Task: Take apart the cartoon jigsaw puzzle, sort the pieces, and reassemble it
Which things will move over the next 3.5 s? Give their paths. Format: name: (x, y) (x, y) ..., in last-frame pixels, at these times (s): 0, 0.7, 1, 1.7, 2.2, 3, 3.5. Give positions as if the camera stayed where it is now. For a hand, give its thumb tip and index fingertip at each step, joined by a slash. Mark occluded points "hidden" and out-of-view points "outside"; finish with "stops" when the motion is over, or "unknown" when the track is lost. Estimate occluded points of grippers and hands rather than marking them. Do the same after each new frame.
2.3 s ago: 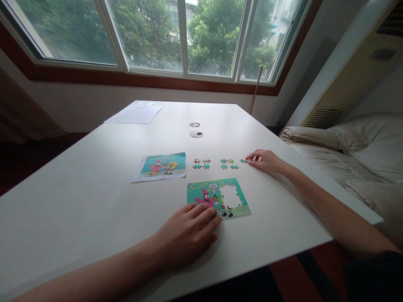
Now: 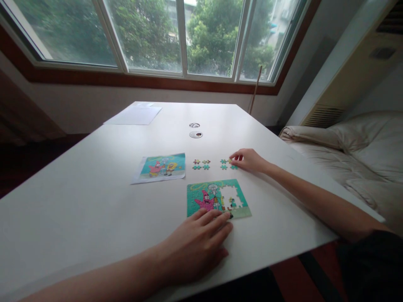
small yellow-green jigsaw piece: (231, 161) (242, 164) (246, 167) (232, 194) stops
left hand: (225, 252)/(234, 229) (217, 226)/(224, 210) (217, 226)/(225, 210) (233, 247)/(240, 221) (234, 248)/(240, 221) (233, 248)/(239, 230) (230, 246)/(238, 228)
right hand: (232, 161)/(231, 159) (244, 163)/(240, 165) (248, 164)/(246, 164) (234, 196)/(235, 195) (232, 196)/(232, 194) (234, 205)/(232, 195) (238, 189)/(236, 189)

